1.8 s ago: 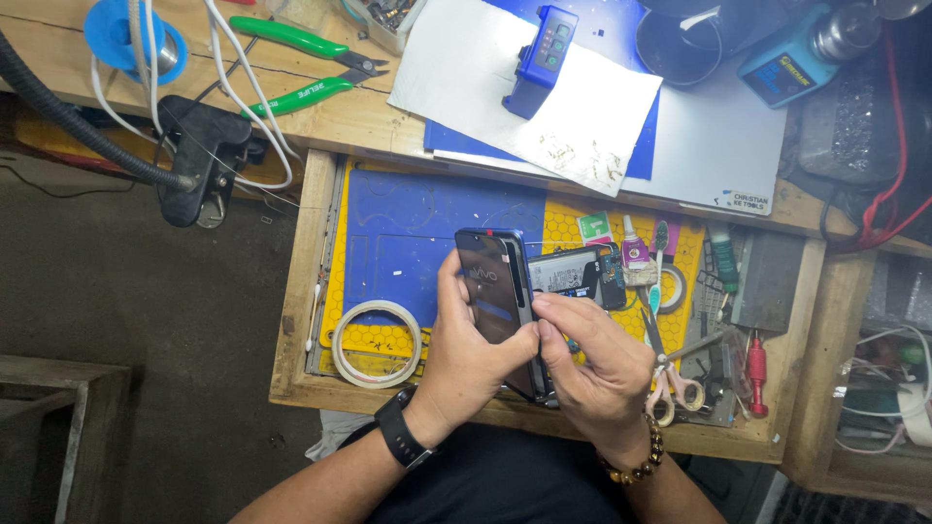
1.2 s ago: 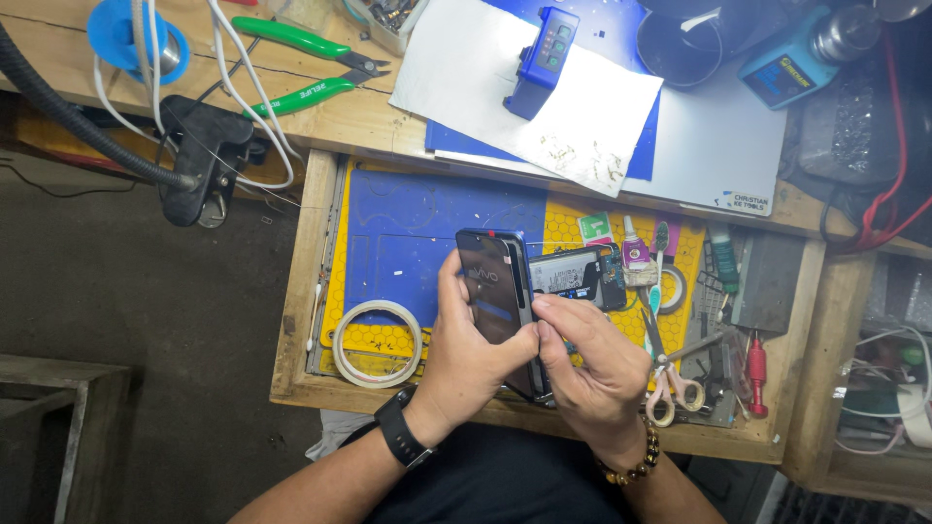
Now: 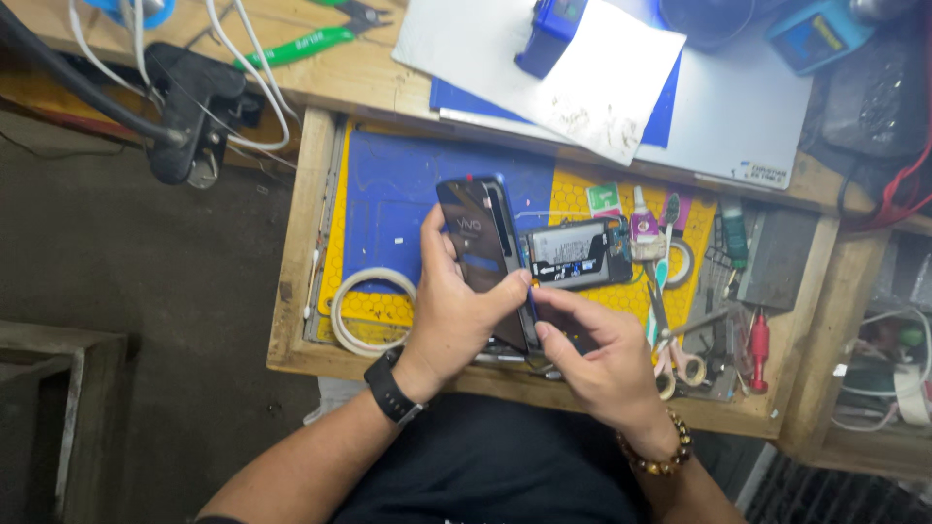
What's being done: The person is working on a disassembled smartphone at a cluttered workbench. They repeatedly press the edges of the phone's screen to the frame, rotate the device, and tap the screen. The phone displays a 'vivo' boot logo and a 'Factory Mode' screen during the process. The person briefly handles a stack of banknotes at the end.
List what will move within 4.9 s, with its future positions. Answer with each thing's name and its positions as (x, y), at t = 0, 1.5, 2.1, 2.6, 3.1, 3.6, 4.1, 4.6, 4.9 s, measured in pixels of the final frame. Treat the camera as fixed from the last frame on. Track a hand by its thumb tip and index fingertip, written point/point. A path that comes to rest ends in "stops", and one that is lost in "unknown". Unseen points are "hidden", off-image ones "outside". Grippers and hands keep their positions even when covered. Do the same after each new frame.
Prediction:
blue vivo smartphone: (488, 262) (499, 258) (504, 262) (513, 273) (518, 279) (530, 285) (534, 291) (558, 310) (556, 302)
left hand: (523, 275)/(463, 197) (533, 268)/(473, 189) (546, 291)/(468, 187) (548, 307)/(484, 191) (551, 310)/(496, 201) (560, 323)/(505, 209) (563, 330)/(515, 208) (566, 354)/(530, 236) (585, 355)/(526, 217)
right hand: (540, 326)/(537, 285) (545, 331)/(542, 285) (544, 330)/(542, 290) (542, 328)/(547, 290) (549, 316)/(546, 288) (562, 314)/(563, 272) (569, 303)/(569, 271) (580, 289)/(594, 228) (583, 281)/(590, 227)

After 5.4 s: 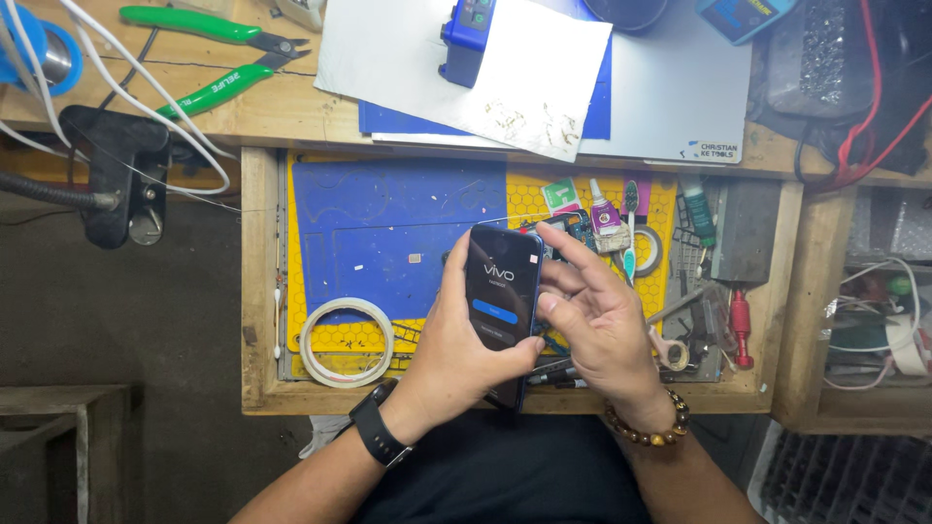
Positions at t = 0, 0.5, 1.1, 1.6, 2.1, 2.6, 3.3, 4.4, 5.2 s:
blue vivo smartphone: (499, 310) (497, 309) (496, 308) (525, 313) (494, 300) (499, 288) (507, 292) (467, 273) (471, 278)
left hand: (537, 344)/(472, 227) (536, 342)/(458, 226) (533, 340)/(457, 228) (557, 358)/(483, 233) (536, 333)/(452, 213) (473, 313)/(472, 229) (473, 329)/(477, 237) (470, 312)/(411, 215) (478, 305)/(424, 207)
right hand: (543, 298)/(543, 228) (543, 298)/(540, 229) (539, 297)/(541, 232) (551, 289)/(544, 246) (541, 303)/(532, 242) (520, 302)/(523, 232) (527, 287)/(530, 232) (515, 314)/(522, 258) (524, 302)/(520, 253)

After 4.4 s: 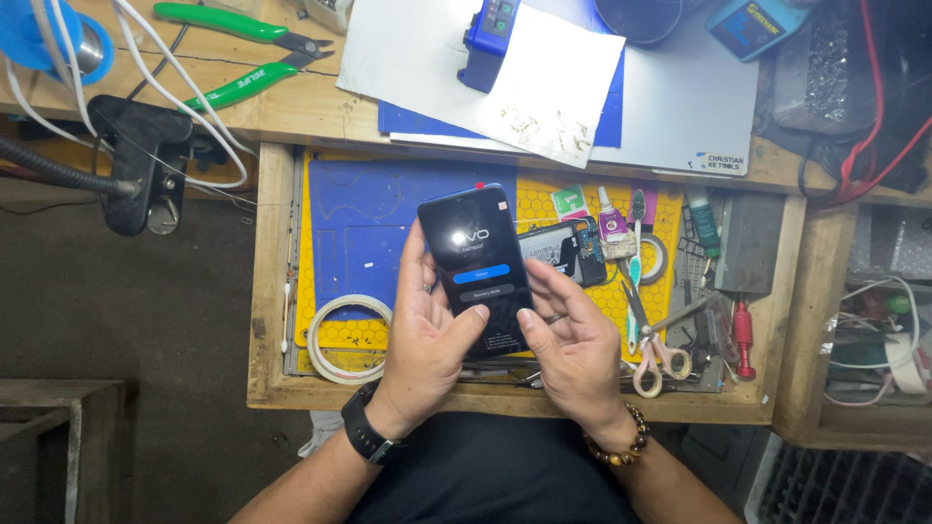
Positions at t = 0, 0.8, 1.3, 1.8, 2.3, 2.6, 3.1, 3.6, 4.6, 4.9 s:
blue vivo smartphone: (479, 272) (482, 277) (481, 282) (479, 283) (484, 287) (483, 285) (488, 286) (483, 282) (478, 291) (477, 297)
left hand: (481, 310)/(426, 213) (490, 303)/(440, 206) (518, 298)/(454, 214) (510, 292)/(430, 199) (508, 288)/(433, 193) (509, 289)/(432, 193) (516, 290)/(443, 189) (525, 299)/(435, 192) (528, 315)/(429, 197) (531, 323)/(437, 199)
right hand: (524, 314)/(533, 260) (534, 302)/(530, 255) (520, 332)/(517, 274) (535, 369)/(519, 300) (540, 376)/(524, 310) (539, 373)/(528, 312) (543, 376)/(534, 320) (548, 372)/(539, 323) (542, 327)/(538, 272) (510, 289)/(501, 223)

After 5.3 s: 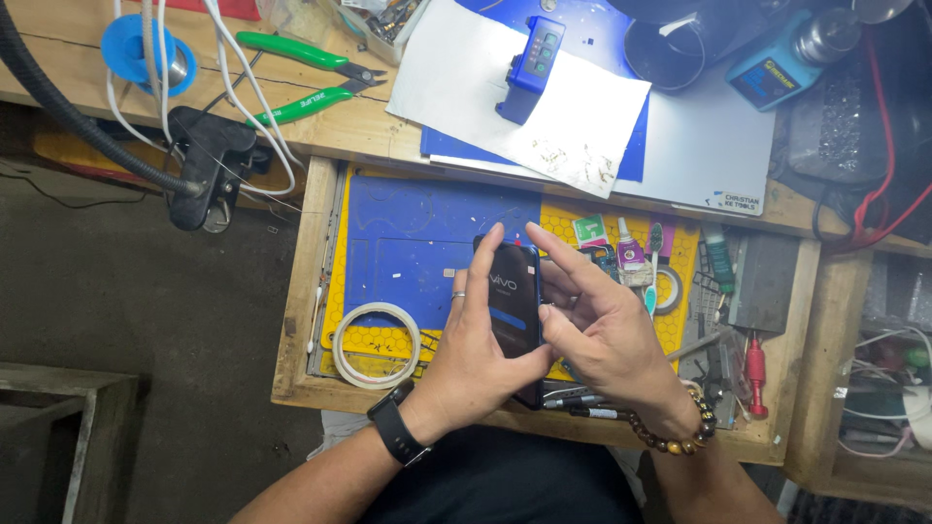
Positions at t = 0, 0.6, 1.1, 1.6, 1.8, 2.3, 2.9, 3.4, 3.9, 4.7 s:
blue vivo smartphone: (513, 317) (525, 323) (538, 331) (542, 332) (542, 333) (541, 324) (522, 306) (509, 309) (510, 311) (517, 314)
left hand: (555, 348)/(490, 224) (556, 358)/(515, 229) (562, 368)/(534, 238) (568, 372)/(548, 246) (563, 374)/(558, 251) (544, 369)/(583, 254) (499, 351)/(537, 254) (484, 348)/(539, 267) (485, 350)/(541, 270) (486, 334)/(553, 272)
right hand: (544, 311)/(536, 232) (557, 309)/(549, 249) (573, 305)/(567, 254) (589, 299)/(577, 270) (598, 299)/(581, 277) (610, 304)/(595, 285) (601, 329)/(585, 257) (585, 313)/(565, 272) (587, 302)/(566, 278) (598, 306)/(572, 289)

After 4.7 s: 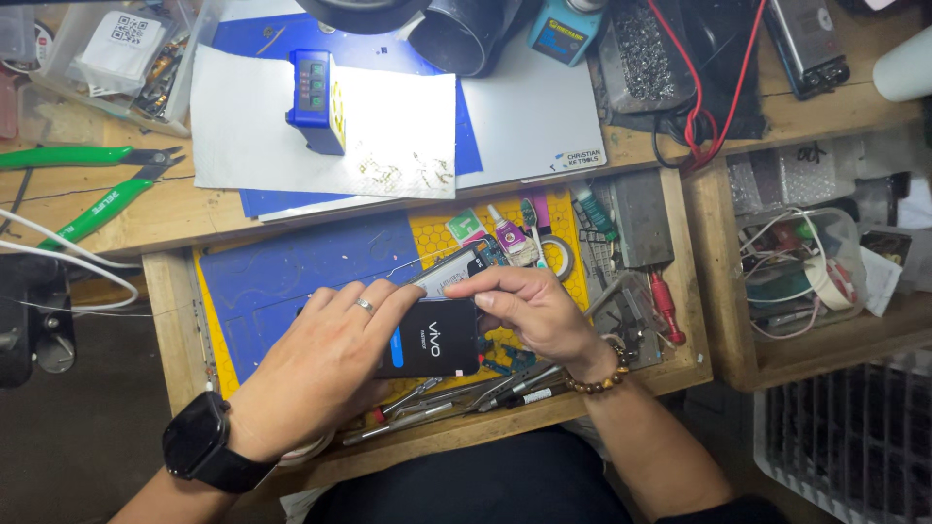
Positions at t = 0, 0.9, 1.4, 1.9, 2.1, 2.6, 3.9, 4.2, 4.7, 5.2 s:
blue vivo smartphone: (400, 338) (416, 322) (422, 308) (420, 310) (419, 312) (421, 315) (450, 325) (463, 327) (481, 336) (475, 345)
left hand: (375, 370)/(414, 288) (392, 366)/(370, 266) (393, 346)/(335, 256) (378, 335)/(339, 255) (373, 333)/(341, 260) (359, 326)/(343, 270) (377, 347)/(383, 311) (390, 357)/(400, 316) (408, 363)/(426, 327) (399, 359)/(418, 310)
right hand: (483, 298)/(453, 290) (447, 371)/(441, 289) (454, 365)/(457, 292) (446, 369)/(460, 292) (443, 372)/(457, 292) (444, 380)/(455, 293) (485, 371)/(488, 290) (500, 371)/(501, 291) (515, 369)/(513, 292) (522, 370)/(502, 296)

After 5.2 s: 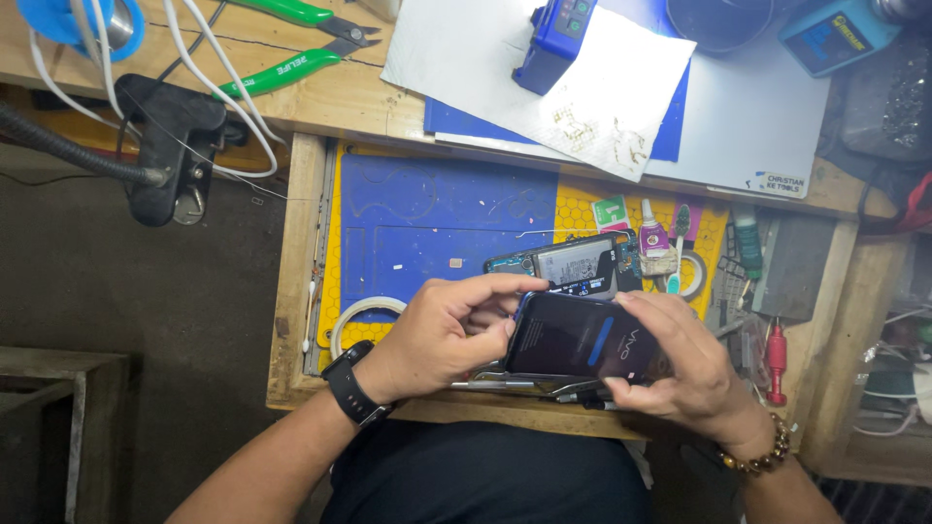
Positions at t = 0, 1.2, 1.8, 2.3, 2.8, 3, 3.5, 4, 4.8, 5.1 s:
blue vivo smartphone: (585, 339) (560, 397) (551, 361) (536, 297) (542, 281) (542, 280) (544, 279) (550, 276) (543, 285) (538, 288)
left hand: (510, 328)/(543, 284) (471, 404)/(486, 396) (469, 386)/(508, 356) (456, 360)/(486, 313) (512, 376)/(503, 296) (519, 377)/(506, 296) (522, 372)/(512, 299) (524, 366)/(512, 295) (516, 343)/(481, 225) (508, 342)/(476, 224)
right hand: (610, 376)/(628, 299) (620, 409)/(584, 346) (604, 380)/(571, 292) (581, 354)/(618, 272) (513, 369)/(564, 281) (517, 363)/(564, 278) (529, 364)/(571, 274) (522, 376)/(581, 272) (520, 381)/(574, 278) (518, 386)/(569, 281)

